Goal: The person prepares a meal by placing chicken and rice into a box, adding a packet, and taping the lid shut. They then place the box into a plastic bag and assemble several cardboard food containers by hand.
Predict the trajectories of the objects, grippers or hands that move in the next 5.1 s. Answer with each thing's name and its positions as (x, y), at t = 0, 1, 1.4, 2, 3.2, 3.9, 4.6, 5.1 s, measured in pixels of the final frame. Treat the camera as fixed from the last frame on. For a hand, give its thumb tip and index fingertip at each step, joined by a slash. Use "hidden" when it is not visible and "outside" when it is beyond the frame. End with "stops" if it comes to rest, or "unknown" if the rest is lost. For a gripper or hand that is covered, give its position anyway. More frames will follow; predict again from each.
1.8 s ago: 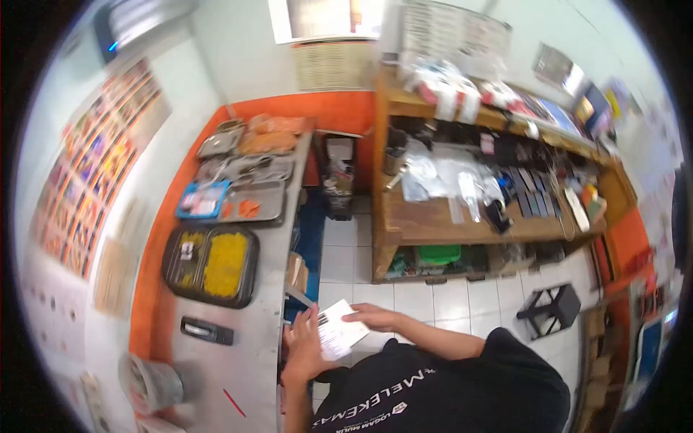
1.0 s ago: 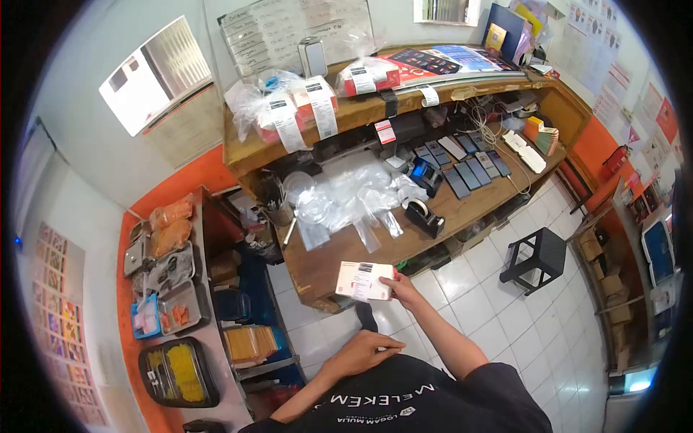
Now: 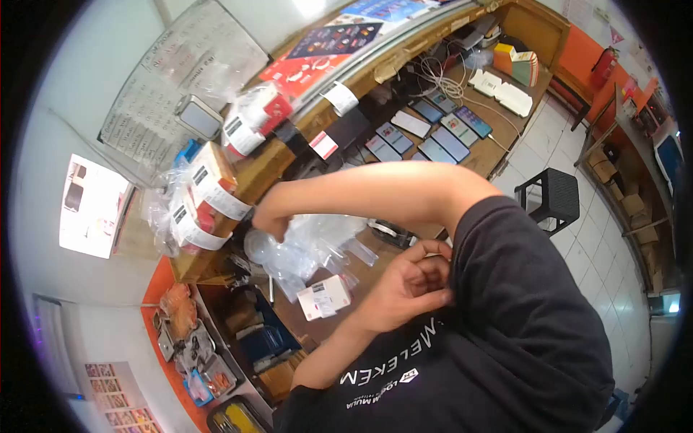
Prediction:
clear plastic bag: hidden hidden hidden hidden hidden (342, 238) (345, 245) (301, 243)
left hand: (448, 300)/(451, 259) (496, 248)/(568, 180) (473, 210)/(553, 142) (469, 172)/(513, 124) (602, 141)/(607, 121) (345, 236)/(329, 227) (330, 232)/(332, 237) (313, 271)/(297, 254)
right hand: (285, 243)/(283, 231) (328, 311)/(311, 308) (331, 297)/(313, 299) (354, 267)/(343, 264) (425, 227)/(403, 227) (468, 188)/(465, 186) (362, 245)/(348, 221) (313, 267)/(306, 247)

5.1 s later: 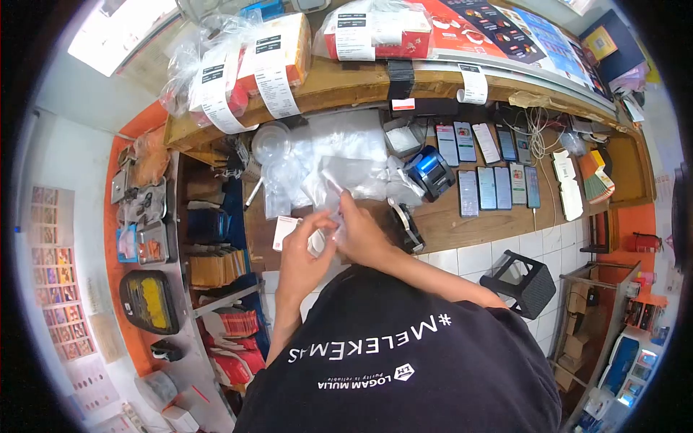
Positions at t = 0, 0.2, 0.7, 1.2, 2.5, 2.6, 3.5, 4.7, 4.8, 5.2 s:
red and white food box: (290, 233) (290, 233) (290, 233) (290, 233) (290, 233) (290, 233) (290, 233) (304, 230) (315, 225) (319, 202)
clear plastic bag: (338, 200) (315, 217) (307, 259) (317, 220) (320, 225) (324, 233) (307, 243) (237, 293) (237, 283) (318, 253)
left hand: (333, 240)/(328, 213) (309, 242)/(310, 229) (305, 250)/(308, 234) (264, 221)/(268, 218) (287, 211)/(270, 185) (312, 213)/(301, 178) (266, 250)/(253, 234) (230, 300)/(219, 276) (248, 283)/(238, 253) (317, 252)/(320, 201)
right hand: (331, 230)/(338, 205) (320, 238)/(324, 218) (309, 250)/(323, 252) (361, 234)/(367, 237) (364, 229)/(396, 240) (335, 241)/(368, 243) (323, 257)/(333, 244) (298, 251)/(297, 208) (306, 240)/(314, 194) (312, 253)/(361, 163)

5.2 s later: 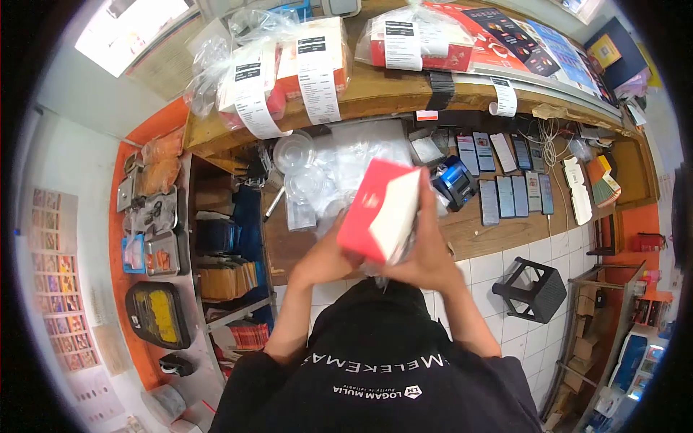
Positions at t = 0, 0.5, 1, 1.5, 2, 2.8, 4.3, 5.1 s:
red and white food box: (380, 212) (356, 253) (333, 258) (340, 252) (333, 245) (340, 247) stops
clear plastic bag: (366, 265) (357, 248) (339, 254) (338, 253) (322, 246) (335, 244) (329, 250) (308, 255)
crumpled plastic wrapper: (427, 195) (427, 195) (427, 195) (427, 195) (427, 195) (427, 195) (410, 199) (430, 188)
left hand: (366, 265)/(366, 211) (327, 274)/(318, 235) (305, 274)/(294, 242) (297, 277)/(288, 243) (288, 278)/(278, 244) (295, 269)/(291, 239) (304, 273)/(289, 239) (280, 272)/(278, 248)
right hand: (371, 265)/(423, 173) (356, 264)/(341, 234) (330, 269)/(312, 243) (333, 258)/(327, 245) (324, 252)/(317, 237) (439, 194)/(440, 189) (394, 202)/(395, 194) (347, 266)/(346, 264)

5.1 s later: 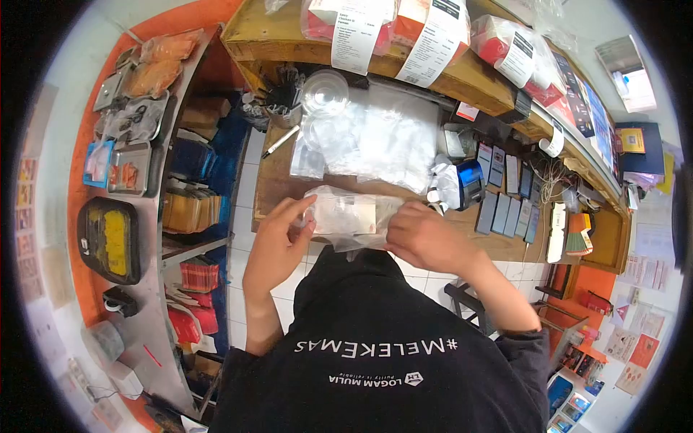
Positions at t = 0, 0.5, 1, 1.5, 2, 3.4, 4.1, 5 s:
clear plastic bag: (353, 220) (344, 216) (328, 218) (335, 210) (353, 202) (338, 220) (333, 217) (341, 213)
left hand: (311, 231)/(315, 200) (343, 225)/(330, 196) (354, 216)/(350, 196) (356, 213)/(351, 199) (349, 206)/(345, 188) (336, 223)/(335, 211) (337, 223)/(335, 214) (344, 231)/(340, 219)
right hand: (395, 243)/(392, 241) (356, 223)/(359, 203) (355, 231)/(349, 223) (463, 135)/(459, 126) (469, 136)/(469, 133) (367, 200)/(361, 194) (353, 216)/(350, 210) (357, 223)/(356, 217)

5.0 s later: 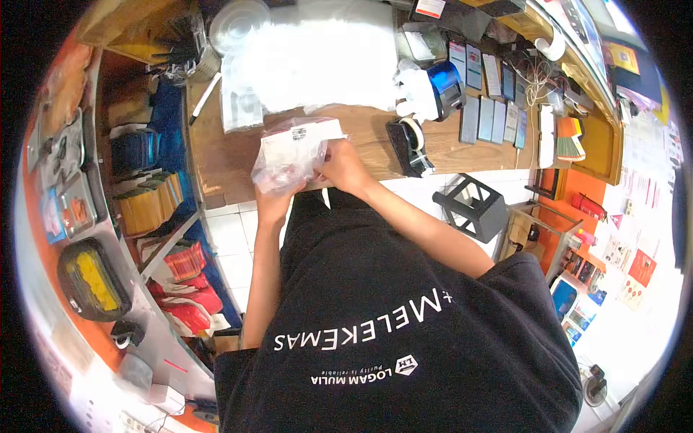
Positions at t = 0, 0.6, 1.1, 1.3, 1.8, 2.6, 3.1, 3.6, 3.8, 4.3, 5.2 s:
clear plastic bag: (295, 157) (298, 145) (294, 143) (295, 142) (300, 136) stops
printed order receipt: (552, 45) (552, 45) (552, 45) (552, 45) (552, 45) (552, 45) (552, 45) (552, 39) (530, 49) (466, 203) (429, 194)
left hand: (302, 181)/(293, 168) (305, 170)/(304, 158) (304, 167)/(304, 161) (308, 170)/(307, 162) (308, 167)/(306, 164) (292, 198)/(293, 202) (382, 253)/(375, 250) (438, 213)/(431, 209) (476, 184)/(466, 175) (475, 208)/(472, 196) (437, 189)/(433, 178)
right hand: (314, 168)/(312, 160) (319, 167)/(318, 165) (320, 165)/(316, 164) (316, 166)/(314, 163) (321, 166)/(317, 161) (450, 41)/(451, 31) (440, 28)/(441, 16) (567, 72)/(568, 64) (543, 82)/(538, 85) (474, 198)/(466, 190) (438, 201)/(436, 201)

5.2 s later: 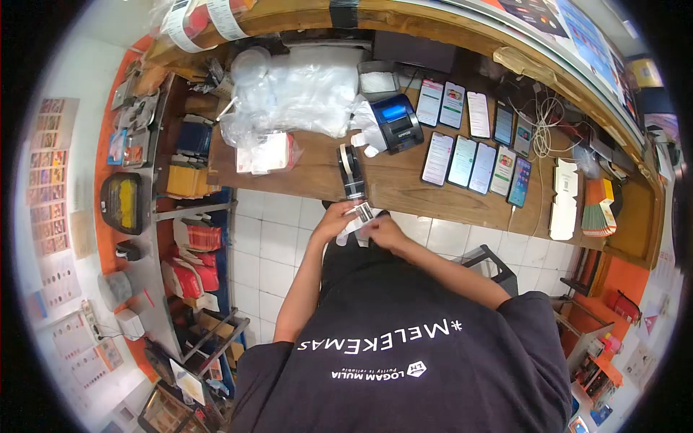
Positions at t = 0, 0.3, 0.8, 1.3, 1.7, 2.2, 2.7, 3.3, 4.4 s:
red and white food box: (264, 153) (264, 153) (264, 153) (261, 154) (258, 151) (358, 99) outside outside hidden
clear plastic bag: (261, 146) (261, 146) (261, 146) (258, 147) (258, 143) (340, 74) outside outside hidden
printed order receipt: (358, 220) (363, 223) (302, 215) (254, 167) (254, 162) (354, 59) outside outside hidden
left hand: (360, 213)/(363, 204) (363, 205)/(368, 210) (290, 206)/(295, 206) (241, 156)/(233, 145) (254, 136)/(249, 125) (301, 1)/outside unknown
right hand: (361, 226)/(365, 229) (368, 233)/(371, 236) (311, 220)/(317, 222) (265, 160)/(276, 159) (300, 201)/(312, 204) (408, 307)/(409, 312) (411, 340)/(409, 341) (461, 316)/(455, 321) (569, 283)/(568, 281)

